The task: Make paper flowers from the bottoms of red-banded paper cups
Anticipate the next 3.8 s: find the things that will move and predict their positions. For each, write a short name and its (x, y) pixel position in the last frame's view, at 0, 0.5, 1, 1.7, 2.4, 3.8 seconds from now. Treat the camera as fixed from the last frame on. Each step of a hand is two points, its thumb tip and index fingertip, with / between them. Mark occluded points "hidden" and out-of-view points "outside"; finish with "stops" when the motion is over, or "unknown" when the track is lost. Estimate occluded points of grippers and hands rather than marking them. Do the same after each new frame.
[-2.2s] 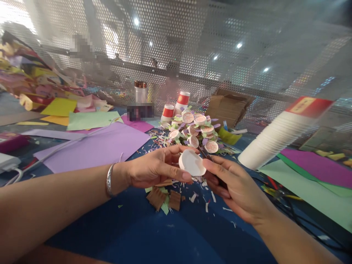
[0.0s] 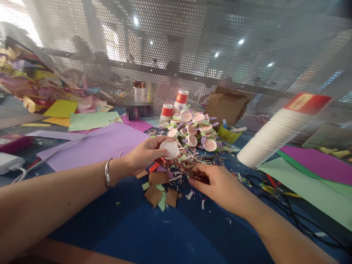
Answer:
white paper disc: (169, 150) (172, 157) (176, 154) (180, 158) (182, 163) (175, 191)
white paper cup bottom: hidden hidden hidden (170, 158) (170, 162) (143, 158)
dark red-handled scissors: (198, 176) (194, 184) (193, 187) (196, 195) (196, 195) hidden
left hand: (174, 154)/(177, 143) (178, 150)/(177, 153) (184, 169)/(181, 152) (185, 174)/(182, 151) (187, 182)/(185, 157) (147, 165)/(150, 145)
right hand: (189, 178)/(192, 183) (190, 186)/(187, 183) (189, 186)/(185, 182) (195, 175)/(191, 171) (193, 176)/(188, 179) (186, 203)/(183, 213)

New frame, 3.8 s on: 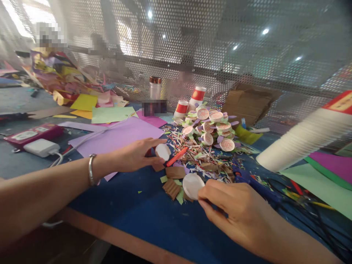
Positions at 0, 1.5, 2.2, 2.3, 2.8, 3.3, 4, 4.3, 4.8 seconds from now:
white paper disc: (194, 186) (173, 209) stops
white paper cup bottom: (162, 153) hidden hidden hidden (151, 149) stops
dark red-handled scissors: hidden (208, 186) (210, 185) (211, 184) (213, 177) (211, 182) hidden hidden hidden
small brown corrugated cardboard piece: (172, 188) (172, 188) (179, 168) (180, 165) (202, 180) (203, 173) (198, 165) (201, 169) (201, 170)
left hand: (165, 160)/(167, 141) (169, 157)/(167, 156) (178, 169)/(181, 165) (181, 164)/(182, 164) (213, 174)/(198, 173) (209, 169)/(197, 169) (200, 161)/(189, 161) (204, 167)/(189, 165) (203, 169)/(190, 167)
right hand: (205, 200)/(202, 208) (209, 188)/(209, 195) (214, 188)/(215, 194) (213, 187)/(214, 193) (206, 179)/(209, 187) (207, 164)/(202, 169) (207, 165)/(202, 170) (208, 167)/(204, 175) (207, 168)/(202, 175)

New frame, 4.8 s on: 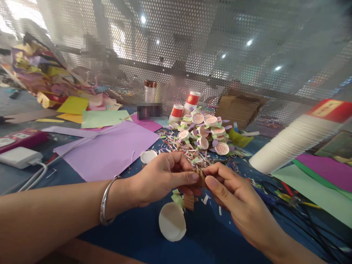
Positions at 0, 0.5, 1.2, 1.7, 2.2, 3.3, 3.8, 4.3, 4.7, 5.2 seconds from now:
small brown corrugated cardboard piece: (200, 177) (200, 173) (198, 176) (197, 177) (198, 177) (196, 170) (198, 175) (200, 177) stops
left hand: (203, 176)/(189, 174) (205, 175)/(187, 171) (204, 179)/(187, 173) (207, 179)/(186, 174) (209, 177)/(186, 172) (199, 171)/(191, 170) (204, 178)/(189, 174) (204, 180)/(191, 179) (206, 182)/(192, 184) (210, 176)/(193, 179)
right hand: (206, 175)/(202, 182) (205, 173)/(203, 184) (203, 175)/(204, 188) (202, 174)/(203, 189) (202, 175)/(203, 189) (201, 177)/(198, 183) (203, 178)/(200, 183) (204, 181)/(206, 192) (204, 183)/(204, 193) (205, 179)/(203, 190)

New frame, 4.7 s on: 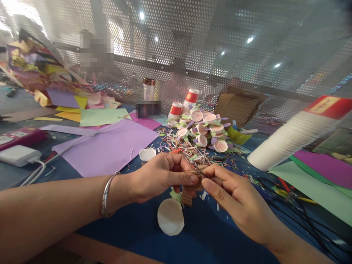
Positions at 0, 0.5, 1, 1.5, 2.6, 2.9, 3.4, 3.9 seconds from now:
small brown corrugated cardboard piece: (198, 175) (200, 175) (188, 164) (180, 159) (172, 217) (172, 217) (157, 206) hidden
left hand: (204, 178)/(190, 180) (208, 173)/(191, 176) (197, 163)/(186, 166) (188, 163)/(186, 158) (182, 207)/(182, 201) (170, 247)/(183, 211) (153, 219)/(160, 208) (175, 168)/(172, 172)
right hand: (201, 179)/(202, 189) (203, 176)/(201, 187) (211, 167)/(213, 183) (198, 188)/(201, 188) (195, 188)/(197, 188) (200, 192)/(199, 191) (203, 186)/(204, 188) (262, 171)/(265, 174)

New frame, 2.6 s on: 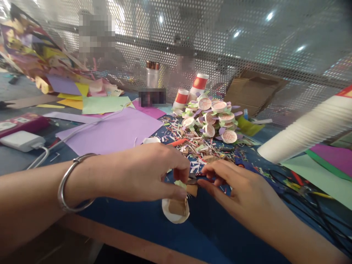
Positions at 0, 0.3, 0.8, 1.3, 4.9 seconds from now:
small brown corrugated cardboard piece: (177, 206) (177, 205) (161, 194) hidden (186, 153)
blue hot glue gun: (258, 175) (258, 175) (258, 175) (258, 175) (265, 166)
left hand: (187, 196)/(187, 191) (174, 234)/(188, 200) (157, 207)/(164, 197) (181, 156)/(177, 160) (190, 155)/(191, 155)
right hand: (201, 178)/(203, 178) (206, 182)/(205, 181) (209, 176)/(210, 178) (276, 162)/(277, 166) (251, 167)/(249, 163)

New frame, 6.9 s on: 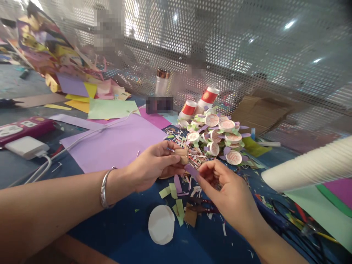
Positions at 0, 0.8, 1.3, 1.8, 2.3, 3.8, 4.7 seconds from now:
small brown corrugated cardboard piece: (181, 156) (190, 173) (191, 176) (190, 179) stops
small purple paper petal: (191, 171) (207, 165) (205, 165) (202, 168) (201, 169) (199, 166) (197, 164)
left hand: (183, 157)/(179, 152) (194, 175)/(182, 171) (197, 180)/(186, 176) (201, 186)/(187, 176) (207, 185)/(189, 178) (205, 184)/(187, 174) (195, 174)/(186, 174)
right hand: (194, 174)/(198, 176) (202, 165)/(201, 168) (200, 165)/(198, 169) (196, 171)/(196, 174) stops

